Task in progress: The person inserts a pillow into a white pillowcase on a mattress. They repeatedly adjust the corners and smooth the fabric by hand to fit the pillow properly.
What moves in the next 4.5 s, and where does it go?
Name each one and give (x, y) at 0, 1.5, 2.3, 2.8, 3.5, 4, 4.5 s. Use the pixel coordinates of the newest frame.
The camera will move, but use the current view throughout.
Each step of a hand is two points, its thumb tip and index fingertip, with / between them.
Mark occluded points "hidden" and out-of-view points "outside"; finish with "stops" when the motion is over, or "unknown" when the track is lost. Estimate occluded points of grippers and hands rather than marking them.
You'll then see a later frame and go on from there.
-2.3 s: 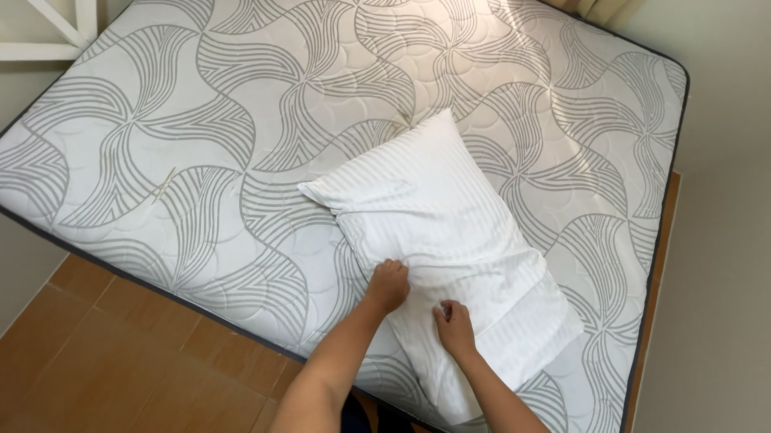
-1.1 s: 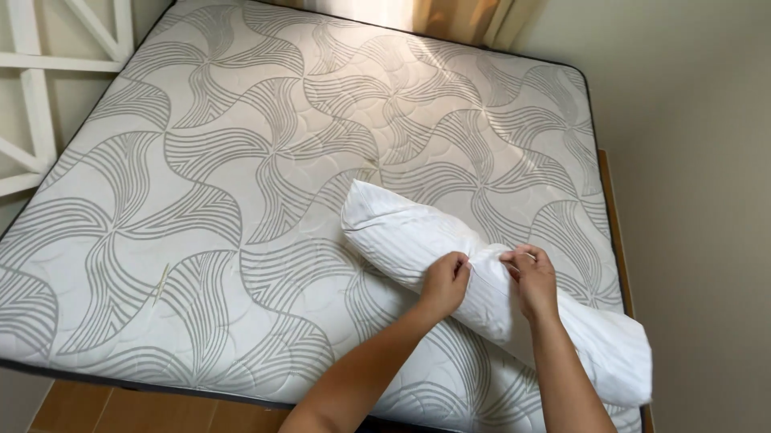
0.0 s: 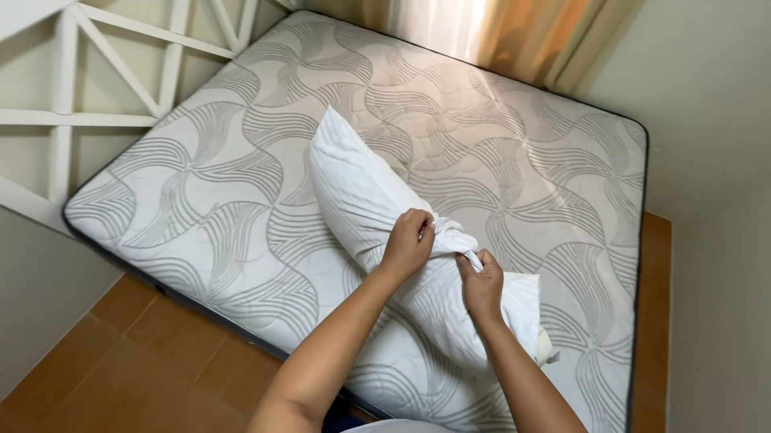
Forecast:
pillow in white striped pillowcase: (416, 244) (399, 252) (407, 253) (415, 252) (434, 238) (438, 230) (431, 233)
left hand: (432, 226)/(431, 223) (396, 266)/(398, 266) (442, 268)/(442, 259) (461, 287)/(461, 288) (411, 276)/(403, 252) (412, 270)/(411, 267) (413, 277)/(415, 270)
right hand: (458, 254)/(466, 269) (463, 291)/(470, 299) (451, 314)/(460, 316) (448, 312)/(470, 293) (501, 273)/(505, 274) (481, 267)/(494, 264) (442, 279)/(440, 288)

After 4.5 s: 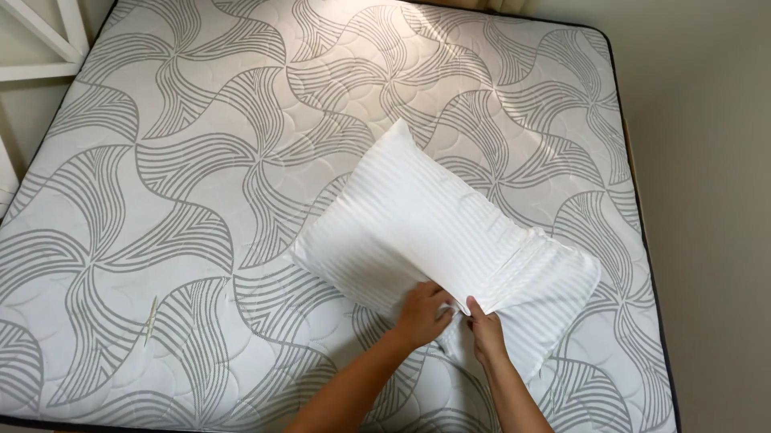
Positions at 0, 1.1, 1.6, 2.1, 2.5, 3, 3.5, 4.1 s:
pillow in white striped pillowcase: (443, 250) (460, 284) (471, 287) (460, 287) (456, 290) (465, 298) (461, 302) (462, 307)
left hand: (450, 317)/(448, 306) (444, 302)/(448, 301) (449, 328)/(455, 314) (502, 382)/(489, 356) (491, 371)/(489, 366) (548, 426)/(543, 412) outside/(549, 423) outside
right hand: (471, 296)/(467, 300) (489, 336)/(492, 351) (498, 347)/(490, 347) (512, 352)/(524, 362) (556, 350)/(561, 353) (580, 373)/(573, 373) (564, 373)/(553, 375) (562, 338)/(555, 347)

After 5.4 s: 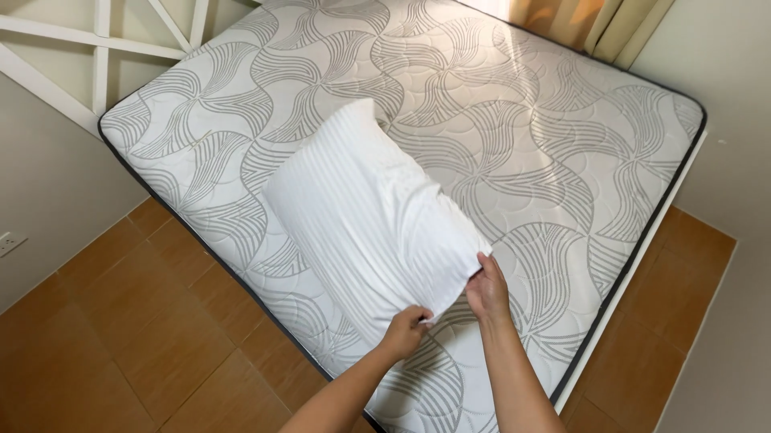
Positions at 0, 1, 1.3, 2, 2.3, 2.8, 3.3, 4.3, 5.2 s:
pillow in white striped pillowcase: (373, 219) (307, 245) (302, 256) (301, 265) (327, 261) (341, 235) (375, 224) (376, 212) (392, 225)
left hand: (430, 325)/(430, 318) (407, 356)/(403, 344) (422, 350)/(418, 353) (427, 325)/(422, 334) (433, 308)/(433, 314) (401, 281)/(409, 258) (413, 274)/(423, 261) (361, 279)/(355, 289) (433, 307)/(423, 317)
right hand: (482, 255)/(472, 247) (388, 386)/(389, 364) (430, 375)/(427, 361) (443, 346)/(456, 322) (497, 322)/(496, 314) (479, 328)/(489, 314) (510, 319)/(515, 316) (397, 330)/(404, 349) (400, 355)/(404, 357)

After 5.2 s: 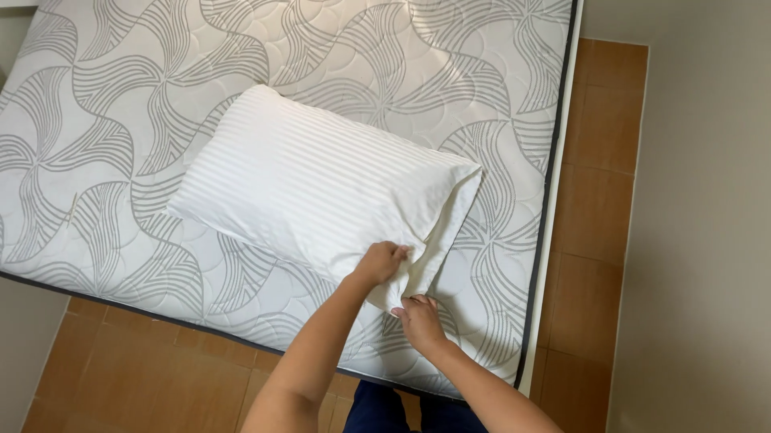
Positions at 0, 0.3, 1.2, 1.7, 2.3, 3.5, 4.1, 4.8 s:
pillow in white striped pillowcase: (328, 192) (328, 189) (299, 193) (298, 193) (308, 198) (302, 198) (280, 219) (297, 226)
left hand: (405, 251)/(402, 264) (397, 276)/(391, 256) (334, 268)/(351, 255) (350, 269)/(348, 255) (353, 281)/(360, 267) (346, 281)/(353, 283) (336, 286)/(337, 268) (373, 301)/(381, 294)
right hand: (395, 310)/(400, 310) (391, 312)/(391, 314) (399, 297)/(398, 292) (409, 299)/(410, 289) (400, 297)/(404, 291) (371, 288)/(372, 277) (351, 301)/(359, 287) (379, 317)/(380, 307)

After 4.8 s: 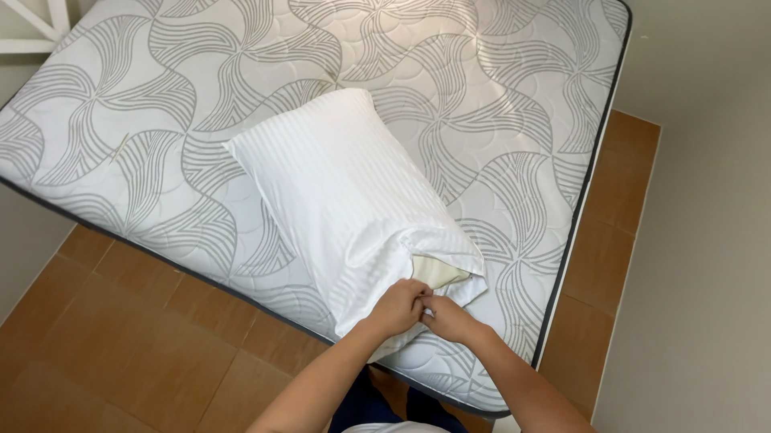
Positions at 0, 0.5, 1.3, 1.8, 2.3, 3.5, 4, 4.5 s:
pillow in white striped pillowcase: (355, 216) (355, 218) (362, 221) (358, 243) (350, 241) (349, 234) (349, 235) (356, 239)
left hand: (416, 300)/(423, 295) (397, 293)/(405, 274) (434, 275)/(438, 269) (426, 288)/(431, 285) (441, 271)/(439, 268) (454, 307)/(461, 296) (465, 308)/(468, 285) (448, 302)/(460, 292)
right hand: (418, 316)/(417, 308) (449, 326)/(446, 308) (473, 304)/(467, 303) (472, 304)/(467, 303) (443, 331)/(438, 312) (476, 308)/(472, 303) (487, 331)/(472, 326) (465, 273)/(459, 272)

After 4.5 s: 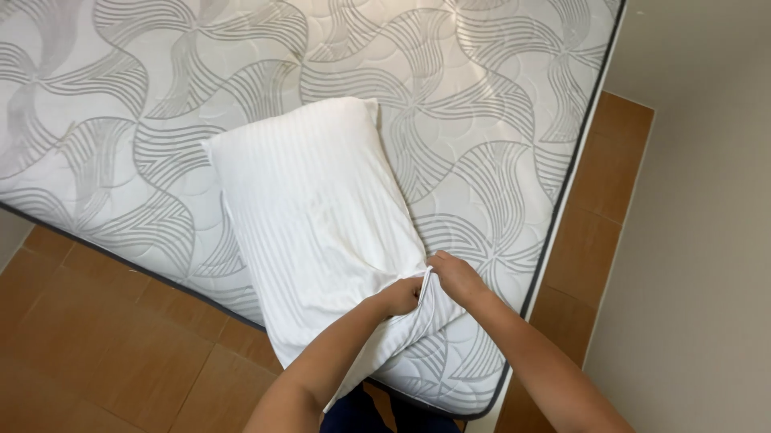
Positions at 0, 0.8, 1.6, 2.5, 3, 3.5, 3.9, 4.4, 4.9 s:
pillow in white striped pillowcase: (325, 236) (327, 230) (327, 223) (330, 222) (335, 219) (335, 224) (335, 223) (333, 235) (329, 232)
left hand: (421, 300)/(434, 290) (392, 266)/(401, 268) (367, 312)/(370, 298) (360, 318)/(366, 301) (334, 315)/(326, 308) (330, 320)/(329, 304) (326, 349)/(333, 329) (306, 392)/(326, 380) (314, 377)/(325, 368)
right hand: (438, 271)/(432, 270) (415, 264)/(413, 254) (386, 308)/(397, 316) (374, 307)/(372, 301) (348, 317)/(354, 325) (341, 317)/(339, 304) (351, 309)/(344, 306) (433, 299)/(424, 296) (452, 310)/(446, 306)

